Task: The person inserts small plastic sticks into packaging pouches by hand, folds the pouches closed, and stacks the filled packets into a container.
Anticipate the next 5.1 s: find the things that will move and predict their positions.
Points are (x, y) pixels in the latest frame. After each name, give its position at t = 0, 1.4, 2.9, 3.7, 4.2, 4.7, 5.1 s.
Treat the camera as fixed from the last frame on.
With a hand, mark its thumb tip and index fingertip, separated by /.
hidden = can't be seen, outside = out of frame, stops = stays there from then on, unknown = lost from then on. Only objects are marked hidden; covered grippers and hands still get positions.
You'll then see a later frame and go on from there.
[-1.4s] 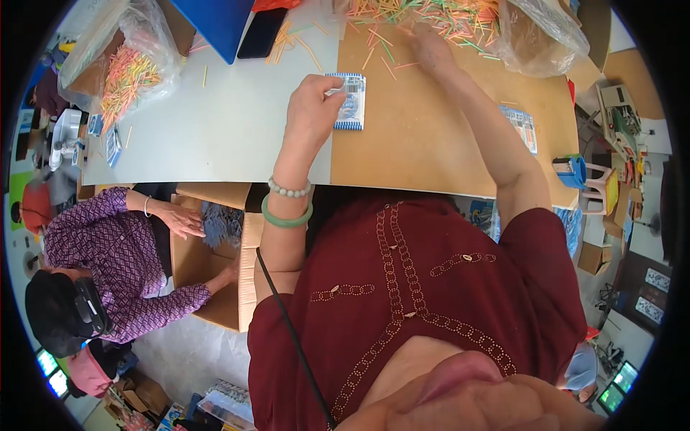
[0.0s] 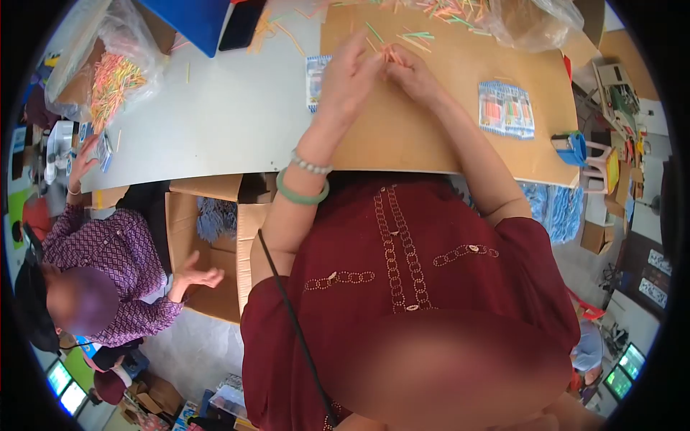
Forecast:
bundle of colored plastic sticks: (390, 54) (413, 86) (430, 99) hidden hidden hidden (455, 103)
blue and white pouch: (318, 83) (318, 83) (343, 57) (395, 97) (386, 102) (399, 101) (397, 110)
left hand: (374, 56)/(369, 43) (396, 87)/(396, 78) (327, 56)/(326, 58) (394, 90)/(400, 93) (397, 95)/(387, 103) (407, 103)/(391, 109) (396, 107)/(390, 109)
right hand: (383, 66)/(382, 66) (396, 87)/(394, 80) (432, 83)/(426, 85) (416, 82)/(418, 80) (420, 88)/(408, 76) (413, 88)/(413, 88) (457, 71)/(447, 74)

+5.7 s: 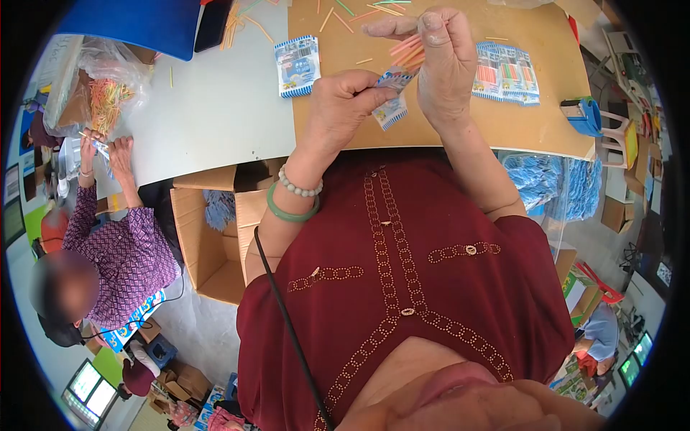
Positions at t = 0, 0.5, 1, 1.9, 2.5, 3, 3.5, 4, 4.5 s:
bundle of colored plastic sticks: (408, 52) (416, 53) (395, 60) (378, 74) hidden hidden hidden hidden hidden
blue and white pouch: (391, 98) (392, 95) (381, 96) (368, 95) (363, 76) (377, 78) (489, 65) stops
left hand: (389, 94)/(385, 90) (389, 93)/(385, 93) (379, 92)/(380, 86) (368, 92)/(369, 87) (359, 73)/(366, 57) (381, 78)/(384, 67) (340, 52)/(343, 45) (298, 61)/(293, 56) (310, 61)/(304, 56)
right hand: (433, 16)/(419, 23) (448, 18)/(428, 26) (419, 27)/(406, 38) (391, 46)/(384, 54) (383, 78)/(375, 64) (381, 90)/(372, 82) (489, 67)/(492, 64) (393, 3)/outside outside

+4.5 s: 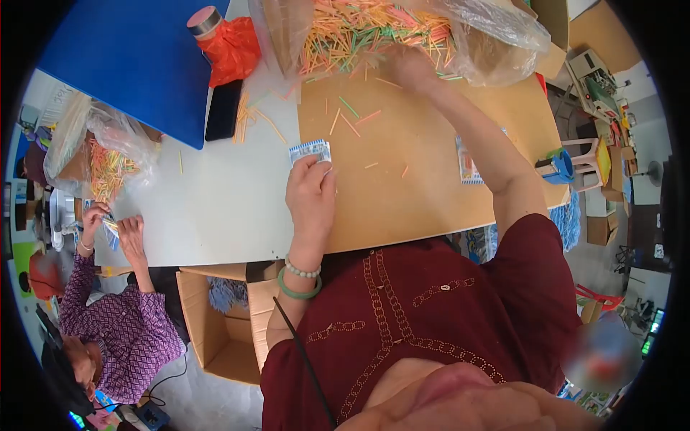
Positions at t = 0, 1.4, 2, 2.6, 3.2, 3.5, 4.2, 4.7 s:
bundle of colored plastic sticks: hidden (404, 115) (389, 143) (374, 169) (389, 173) (400, 159) (406, 166) (411, 171)
blue and white pouch: (310, 157) (310, 157) (310, 157) (310, 157) (310, 167) (335, 172) (371, 190) (392, 193)
left hand: (332, 174)/(327, 168) (355, 156)/(349, 146) (380, 167)/(375, 151) (315, 176)/(289, 181) (296, 166)/(288, 171) (325, 170)/(329, 167) (370, 181)/(375, 183) (387, 188)/(375, 198)
right hand: (392, 63)/(388, 55) (395, 111)/(389, 114) (366, 163)/(360, 149) (372, 159)/(368, 159) (387, 161)/(379, 160) (405, 139)/(397, 134) (417, 143)/(410, 135) (422, 155)/(413, 147)

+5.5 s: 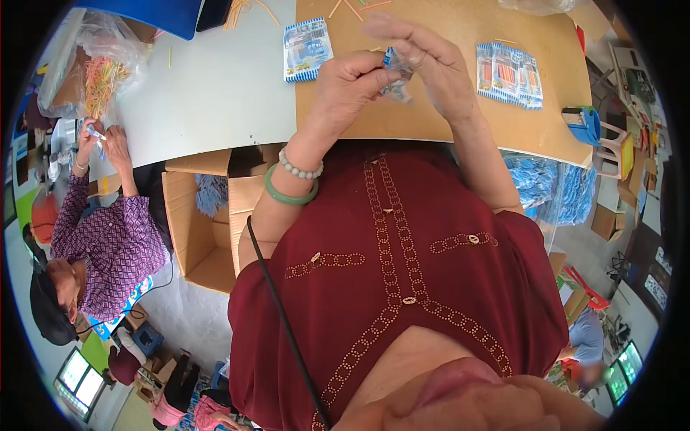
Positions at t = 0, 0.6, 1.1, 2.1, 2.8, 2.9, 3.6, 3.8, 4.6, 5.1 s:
blue and white pouch: (396, 75) (393, 67) (395, 71) (505, 64) stops
blue and white pouch: (307, 50) (307, 50) (307, 50) (307, 50) (307, 50) (307, 50) (293, 41) (284, 43) (406, 59) (323, 52)
left hand: (397, 76)/(396, 77) (383, 64)/(386, 49) (391, 62)/(397, 54) (305, 55)/(278, 53) (305, 55)/(278, 51) (303, 54)/(277, 51) (276, 38)/(270, 37) (268, 42)/(270, 35) (394, 60)/(398, 37) (325, 49)/(323, 36)
right hand: (400, 45)/(381, 29) (413, 69)/(412, 62) (415, 70)/(415, 65) (462, 27)/(468, 12) outside outside outside outside (373, 47)/(375, 38) (379, 50)/(376, 41)

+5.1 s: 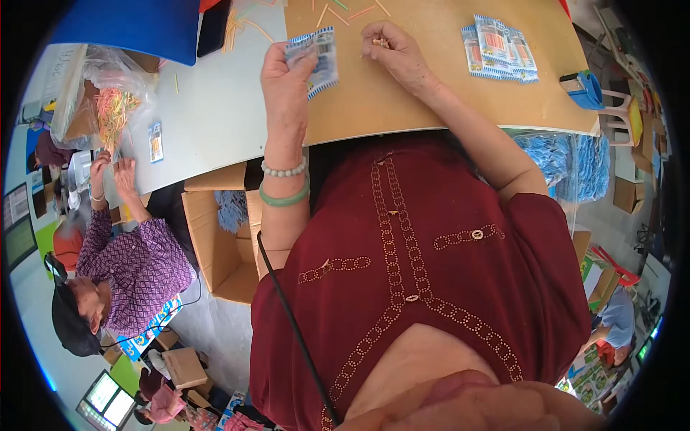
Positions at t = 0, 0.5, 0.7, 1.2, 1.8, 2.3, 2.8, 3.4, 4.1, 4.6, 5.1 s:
bundle of colored plastic sticks: (381, 42) (395, 44) (401, 44) (395, 40) (387, 35) (396, 39) (396, 45) (398, 40) hidden hidden hidden
blue and white pouch: (314, 58) (338, 70) (339, 75) (362, 78) (375, 81) (383, 82) (380, 86) (379, 85) (380, 73) (382, 58) (388, 63)
left hand: (315, 55)/(311, 44) (332, 63)/(333, 72) (338, 66)/(325, 86) (356, 72)/(347, 83) (370, 73)/(364, 78) (372, 71)/(375, 72) (371, 74)/(372, 74) (369, 77)/(372, 74) (371, 71)/(374, 67) (367, 63)/(370, 48) (377, 71)/(378, 55)
right hand: (366, 48)/(363, 41) (373, 55)/(367, 52) (392, 25)/(383, 20) (392, 32)/(386, 27) (390, 11)/(381, 1) (403, 20)/(399, 8) (400, 31)/(392, 16) (408, 30)/(404, 16) (379, 37)/(363, 30) (386, 62)/(381, 50) (397, 65)/(392, 59)

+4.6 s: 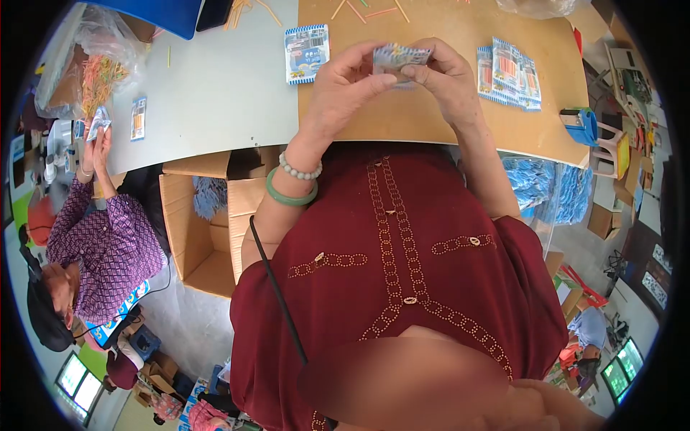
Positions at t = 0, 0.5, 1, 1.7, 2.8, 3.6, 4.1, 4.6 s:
blue and white pouch: (400, 66) (406, 73) (391, 69) (418, 73) (501, 63) hidden hidden hidden
stack of filled blue and white packets: (509, 75) (509, 75) (509, 75) (509, 75) (501, 74) (510, 95) (501, 89) (505, 92)
left hand: (388, 70)/(393, 54) (395, 80)/(399, 63) (391, 70)/(395, 58) (405, 58)/(410, 47) (497, 79)/(478, 77) (509, 113)/(509, 69) (498, 113)/(506, 81) (499, 99)/(504, 87)
right hand: (404, 72)/(401, 58) (413, 75)/(409, 69) (406, 79)/(404, 78) (420, 84)/(414, 80) (505, 65)/(510, 75) (504, 113)/(523, 94) (491, 110)/(512, 81) (498, 118)/(515, 89)

